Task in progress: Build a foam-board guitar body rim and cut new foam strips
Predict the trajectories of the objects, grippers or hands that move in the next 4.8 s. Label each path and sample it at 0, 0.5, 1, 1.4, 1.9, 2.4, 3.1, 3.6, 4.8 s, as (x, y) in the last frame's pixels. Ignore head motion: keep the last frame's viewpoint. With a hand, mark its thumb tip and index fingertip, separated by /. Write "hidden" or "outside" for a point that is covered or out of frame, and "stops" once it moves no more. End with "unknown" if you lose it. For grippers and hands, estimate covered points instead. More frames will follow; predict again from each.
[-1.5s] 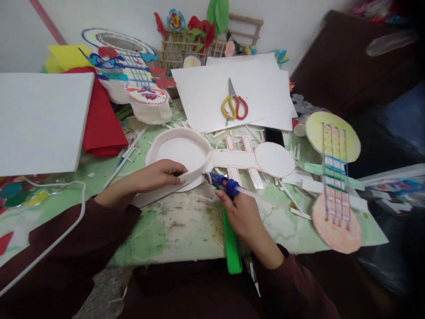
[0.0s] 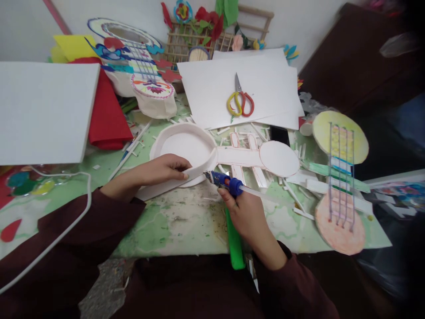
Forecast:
blue hot glue gun: (228, 183) (233, 183) (232, 184) (230, 185) (219, 184) (214, 187) (236, 176) (236, 179) (276, 193)
right hand: (220, 186)/(223, 189) (223, 188)/(224, 190) (222, 187)/(224, 190) (220, 189)/(223, 191) (210, 189)/(217, 191) (205, 192)/(212, 194) (225, 180)/(226, 175) (226, 181)/(226, 181) (273, 199)/(276, 201)

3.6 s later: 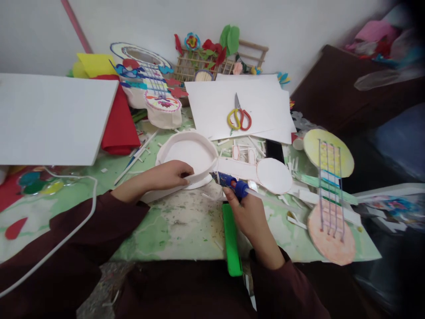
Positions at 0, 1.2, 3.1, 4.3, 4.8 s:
blue hot glue gun: (234, 185) (276, 203) (276, 227) (277, 232) (271, 254)
right hand: (225, 187)/(225, 188) (267, 206)/(270, 208) (277, 233)/(275, 226) (298, 242)/(285, 223) (276, 217)/(273, 206)

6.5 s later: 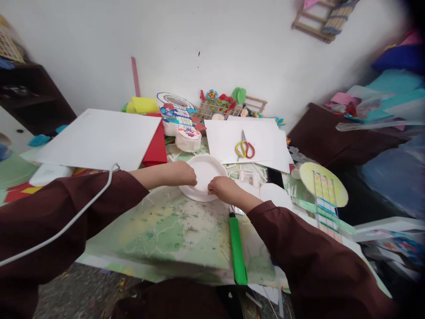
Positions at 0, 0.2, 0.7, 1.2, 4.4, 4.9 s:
left hand: (188, 181)/(187, 185) (187, 176)/(186, 182) (197, 175)/(194, 180) (198, 174)/(199, 179) (186, 172)/(194, 168) (186, 173)/(191, 166)
right hand: (210, 192)/(211, 193) (211, 192)/(211, 193) (211, 191)/(211, 192) (211, 191)/(211, 192) (187, 201)/(193, 194) (193, 202)/(197, 197)

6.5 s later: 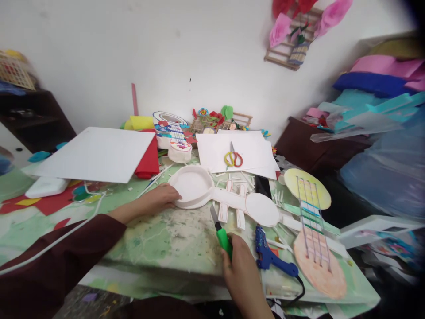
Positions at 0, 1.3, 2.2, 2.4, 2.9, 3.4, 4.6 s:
white foam-board guitar with rim: (207, 191) (211, 181) (214, 179) (213, 179) (217, 181) (215, 181) (203, 180)
green utility knife: (224, 240) (210, 237) (213, 233) stops
left hand: (176, 204)/(181, 201) (186, 197)/(189, 198) (193, 196)/(194, 196) (193, 196)/(194, 196) (187, 187)/(194, 181) (181, 178)/(186, 173) (185, 208)/(191, 199)
right hand: (228, 250)/(225, 238) (221, 242)/(211, 239) (206, 201)/(208, 199) (206, 200)/(209, 199) (235, 194)/(237, 179) (230, 190)/(231, 179) (195, 215)/(198, 201)

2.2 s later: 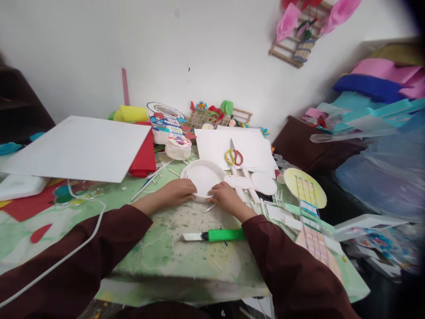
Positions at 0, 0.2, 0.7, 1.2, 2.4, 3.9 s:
white foam-board guitar with rim: (216, 178) (216, 179) (220, 180) (218, 180) (206, 179) (209, 186)
left hand: (195, 197)/(196, 197) (195, 197)/(195, 196) (189, 188)/(196, 181) (183, 178)/(187, 172) (187, 210)/(193, 201) (180, 175)/(184, 170)
right hand: (208, 201)/(210, 199) (208, 201)/(210, 199) (237, 194)/(239, 179) (232, 189)/(233, 178) (198, 218)/(200, 202) (181, 193)/(184, 196)

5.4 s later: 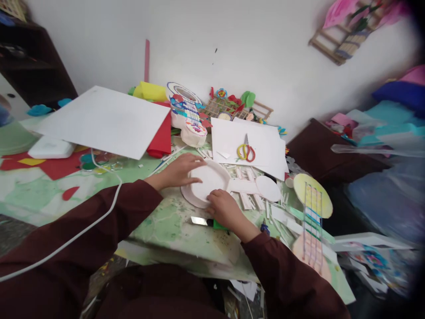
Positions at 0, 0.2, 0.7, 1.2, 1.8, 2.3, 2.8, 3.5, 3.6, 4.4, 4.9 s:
white foam-board guitar with rim: (222, 183) (222, 182) (223, 182) (224, 182) (225, 182) (225, 182) (225, 181) (224, 181) (224, 180) (223, 180) (249, 132)
left hand: (202, 182)/(207, 166) (199, 211)/(204, 203) (201, 207)/(197, 205) (201, 206)/(195, 206) (201, 208)/(197, 205) (199, 207)/(195, 205) (199, 207)/(194, 204) (198, 213)/(198, 204) (198, 206)/(204, 195) (189, 164)/(184, 160) (215, 138)/(220, 127)
right hand: (207, 211)/(210, 206) (206, 209)/(208, 205) (206, 210)/(209, 207) (206, 210)/(209, 208) (207, 210)/(209, 207) (205, 210)/(207, 208) (206, 209)/(208, 207) (205, 210)/(207, 207) (205, 212)/(209, 202) (249, 185)/(244, 182) (259, 179)/(261, 156)

